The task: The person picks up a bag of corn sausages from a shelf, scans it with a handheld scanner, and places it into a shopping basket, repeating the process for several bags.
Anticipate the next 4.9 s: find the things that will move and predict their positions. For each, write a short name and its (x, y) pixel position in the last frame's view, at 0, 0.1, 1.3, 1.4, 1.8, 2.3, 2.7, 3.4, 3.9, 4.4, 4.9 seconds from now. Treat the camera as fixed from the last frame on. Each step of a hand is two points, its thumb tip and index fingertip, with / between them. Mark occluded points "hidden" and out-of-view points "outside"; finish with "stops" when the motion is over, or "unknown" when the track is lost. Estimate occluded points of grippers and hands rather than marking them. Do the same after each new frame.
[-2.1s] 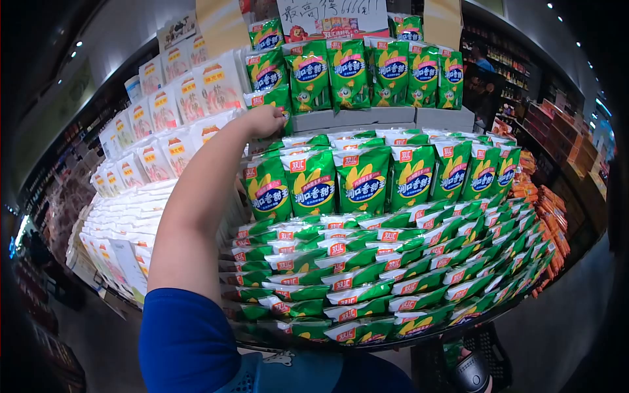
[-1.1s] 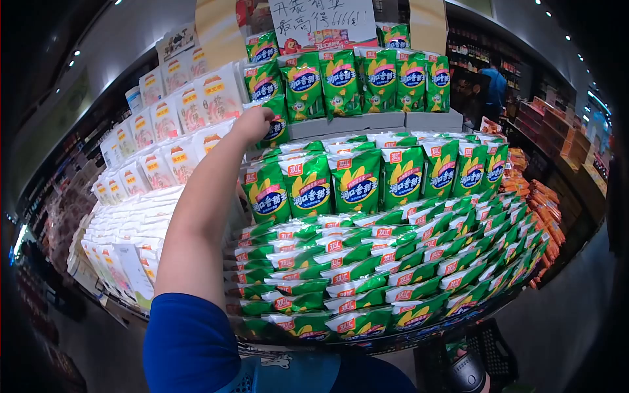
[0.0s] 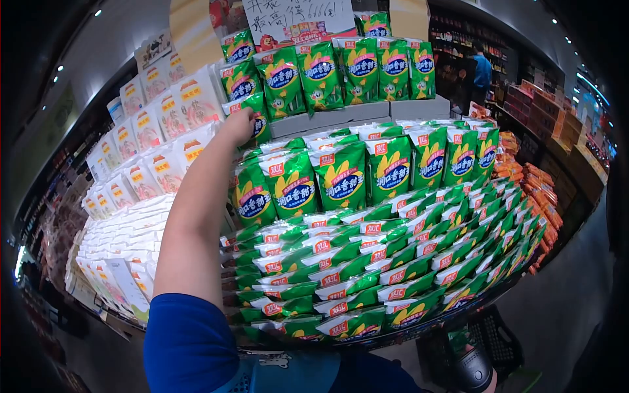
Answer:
black handheld barcode scanner: (474, 370) (475, 369) (478, 366) (483, 373) (500, 388) outside outside outside outside (564, 357) (539, 368)
green bag of corn sausages: hidden hidden hidden hidden hidden hidden (472, 345) (470, 347) (500, 352) (538, 363) (495, 354)
left hand: (254, 120)/(250, 117) (253, 120)/(251, 116) (311, 85)/(307, 88) (357, 126)/(354, 121) (508, 359)/(501, 349) (466, 373)/(468, 365) (466, 353)/(462, 350) (463, 355)/(461, 353) (494, 351)/(493, 349) (530, 372)/(534, 360) (477, 381)/(483, 350)
right hand: (457, 380)/(472, 356) (456, 379)/(471, 356) (468, 383)/(479, 353) (475, 386)/(482, 367) outside/(495, 391) outside outside outside outside (557, 369)/(559, 349) (527, 384)/(535, 343)

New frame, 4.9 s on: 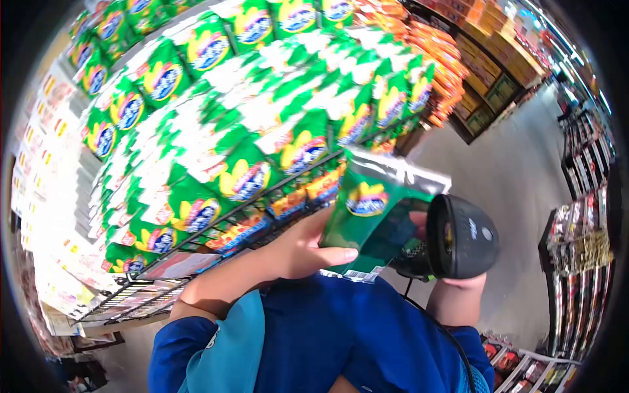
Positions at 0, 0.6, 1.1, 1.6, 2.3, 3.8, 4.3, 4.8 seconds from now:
black handheld barcode scanner: (460, 237) (369, 205) (416, 251) (299, 192) (384, 219) (227, 301) (299, 258) (251, 235)
green bag of corn sausages: (378, 214) (222, 97) (211, 126) (214, 251) (264, 232) (95, 226) hidden (82, 63)
left hand: (357, 256)/(361, 211) (232, 123)/(231, 90) (207, 164)/(237, 129) (233, 276)/(258, 306) (253, 210)/(230, 233) (80, 180)/(96, 164) unknown
right hand: (443, 264)/(436, 193) (340, 242)/(348, 189) (378, 301)/(357, 210) (323, 241)/(263, 158) (337, 275)/(319, 181) (196, 300)/(184, 266) (246, 233)/(259, 172) (220, 258)/(245, 185)

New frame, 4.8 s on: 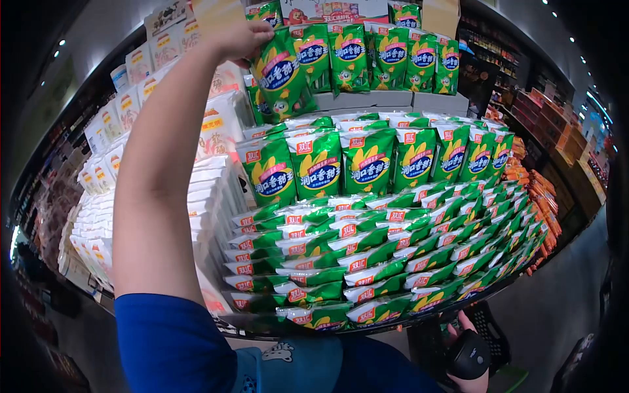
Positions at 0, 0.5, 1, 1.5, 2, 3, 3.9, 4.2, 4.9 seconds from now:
black handheld barcode scanner: (469, 356) (461, 352) (455, 351) (458, 349) (458, 347) (460, 348) (453, 351) (454, 351) (448, 350)
green bag of corn sausages: (281, 74) (267, 98) (268, 100) (270, 96) stops
left hand: (272, 34)/(274, 36) (268, 75)/(267, 76) (268, 79)/(267, 76) (269, 75)/(266, 73) (272, 77)/(269, 74) (290, 115)/(280, 117) (289, 111)/(276, 120) (288, 110)/(278, 117) (288, 109)/(281, 115)
right hand: (445, 368)/(460, 319) (437, 367)/(457, 319) (432, 364)/(450, 319) (435, 365)/(453, 321) (436, 362)/(453, 320) (437, 365)/(453, 328) (437, 367)/(451, 332) (436, 366)/(450, 332) (432, 365)/(446, 332)

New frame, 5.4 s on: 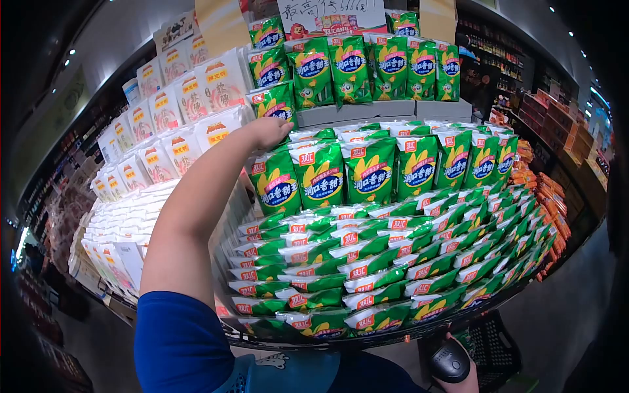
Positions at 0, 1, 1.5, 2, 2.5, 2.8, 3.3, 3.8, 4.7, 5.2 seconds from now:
black handheld barcode scanner: (449, 361) (452, 367) (481, 388) outside outside outside outside outside (517, 354) (543, 352)
green bag of corn sausages: hidden hidden hidden hidden hidden (466, 350) (473, 349) (514, 351) (487, 339) (507, 333)
left hand: (292, 125)/(284, 130) (280, 71)/(275, 93) (481, 344)/(477, 304) (456, 383)/(455, 380) (472, 355)/(474, 349) (462, 357)/(457, 352) (469, 356)/(466, 356) (504, 363)/(508, 355) (474, 366)/(484, 350) (487, 369)/(494, 353)
right hand: (433, 375)/(450, 342) (437, 384)/(448, 361) outside/(480, 382) outside outside outside outside outside (501, 374)/(508, 338) (529, 372)/(538, 331)

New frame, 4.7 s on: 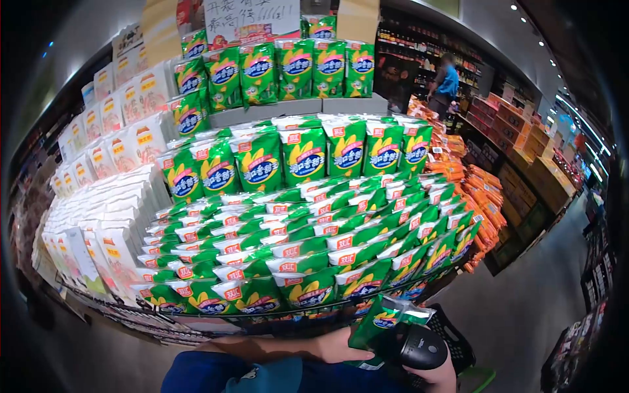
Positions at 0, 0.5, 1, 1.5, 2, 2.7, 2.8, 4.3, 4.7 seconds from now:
black handheld barcode scanner: (422, 348) (457, 349) (483, 344) (478, 347) (488, 357) (470, 330) (473, 331) (402, 330) (382, 340)
green bag of corn sausages: (386, 329) (407, 322) (421, 240) (426, 255) (418, 274) (401, 344) (399, 340) (169, 76) (186, 99)
left hand: (372, 357)/(385, 341) (386, 362)/(396, 345) (447, 295)/(448, 273) (444, 299)/(445, 284) (418, 295)/(441, 293) (409, 366)/(421, 383) (409, 366)/(416, 378) (147, 52)/(157, 46) (173, 85)/(173, 81)
right hand: (401, 369)/(409, 329) (438, 371)/(446, 324) (464, 364)/(473, 335) (460, 365)/(463, 347) (470, 378)/(475, 340) (461, 357)/(452, 319) (462, 357)/(455, 321) (380, 353)/(394, 322) (353, 351)/(365, 323)

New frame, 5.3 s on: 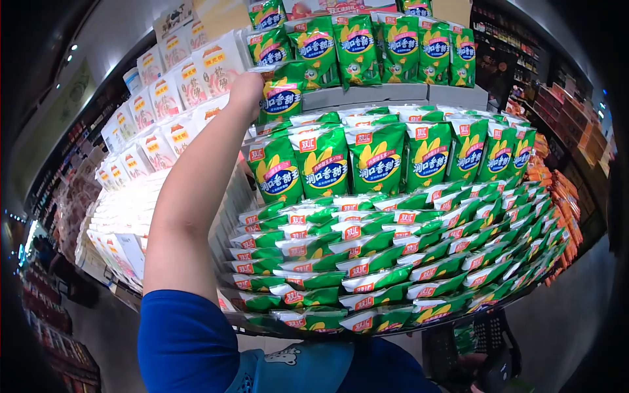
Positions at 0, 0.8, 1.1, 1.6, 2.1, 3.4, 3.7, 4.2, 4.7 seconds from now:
black handheld barcode scanner: (495, 369) (491, 380) (487, 384) (484, 384) (485, 385) (478, 377) (480, 377) (479, 378) (473, 379)
left hand: (259, 78)/(265, 75) (268, 79)/(267, 71) (273, 74)/(271, 72) (273, 75)/(270, 72) (273, 57)/(268, 60) (270, 69)/(269, 69) (276, 69)/(273, 70) (275, 77)/(275, 73) (273, 75)/(274, 74)
right hand: (464, 381)/(472, 355) outside/(477, 360) outside/(479, 362) outside/(477, 359) (457, 392)/(476, 360) (451, 391)/(475, 358) stops

